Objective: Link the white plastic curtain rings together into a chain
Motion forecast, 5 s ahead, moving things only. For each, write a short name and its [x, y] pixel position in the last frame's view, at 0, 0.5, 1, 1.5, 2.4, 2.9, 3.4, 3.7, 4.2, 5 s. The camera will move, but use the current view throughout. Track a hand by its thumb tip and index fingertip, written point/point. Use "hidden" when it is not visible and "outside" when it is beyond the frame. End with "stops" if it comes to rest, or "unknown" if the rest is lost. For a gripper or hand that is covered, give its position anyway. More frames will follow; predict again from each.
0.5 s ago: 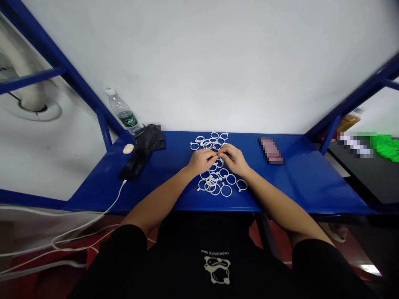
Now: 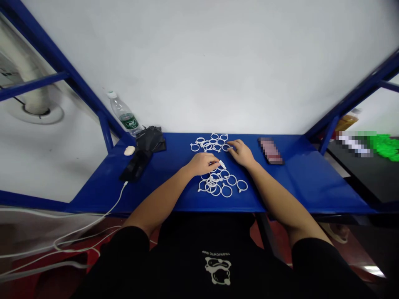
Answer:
white plastic curtain ring: [226, 148] [225, 148] [218, 154] [222, 166] [222, 167] [222, 167] hidden hidden hidden hidden
white plastic curtain ring: [217, 147] [217, 147] [217, 147] [217, 147] [216, 151] [215, 151] [217, 155] [217, 157] [216, 158] [212, 161]
left hand: [219, 162]/[218, 164] [216, 158]/[214, 160] [218, 156]/[219, 152] [220, 165]/[218, 165] [215, 154]/[216, 154] [211, 149]/[213, 149] [214, 157]/[220, 151] [216, 156]/[217, 156] [215, 157]/[218, 156] [204, 145]/[206, 142]
right hand: [228, 148]/[226, 143] [230, 149]/[229, 148] [218, 154]/[217, 155] [224, 148]/[221, 148] [217, 154]/[214, 151] [219, 153]/[217, 153] [220, 156]/[221, 155] [218, 156]/[217, 156] [218, 157]/[218, 159] [225, 150]/[226, 152]

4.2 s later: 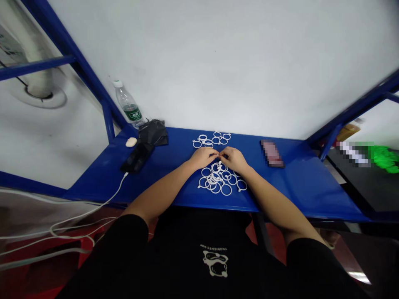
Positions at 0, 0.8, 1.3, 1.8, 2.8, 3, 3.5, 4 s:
white plastic curtain ring: [197, 144] [200, 143] [200, 143] [217, 150] hidden hidden hidden hidden
white plastic curtain ring: [202, 140] [202, 140] [202, 140] [202, 140] [203, 136] [214, 139] [221, 148] [221, 154]
left hand: [216, 155]/[220, 155] [207, 143]/[209, 140] [202, 140]/[202, 142] [217, 148]/[219, 147] [201, 141]/[203, 141] [213, 143]/[212, 142] [220, 151]/[221, 149] [219, 150]/[219, 152]
right hand: [220, 156]/[219, 157] [228, 149]/[228, 151] [221, 152]/[221, 148] [218, 154]/[217, 150] [223, 153]/[221, 152] [219, 155]/[217, 148] [223, 151]/[220, 150] [222, 150]/[221, 152]

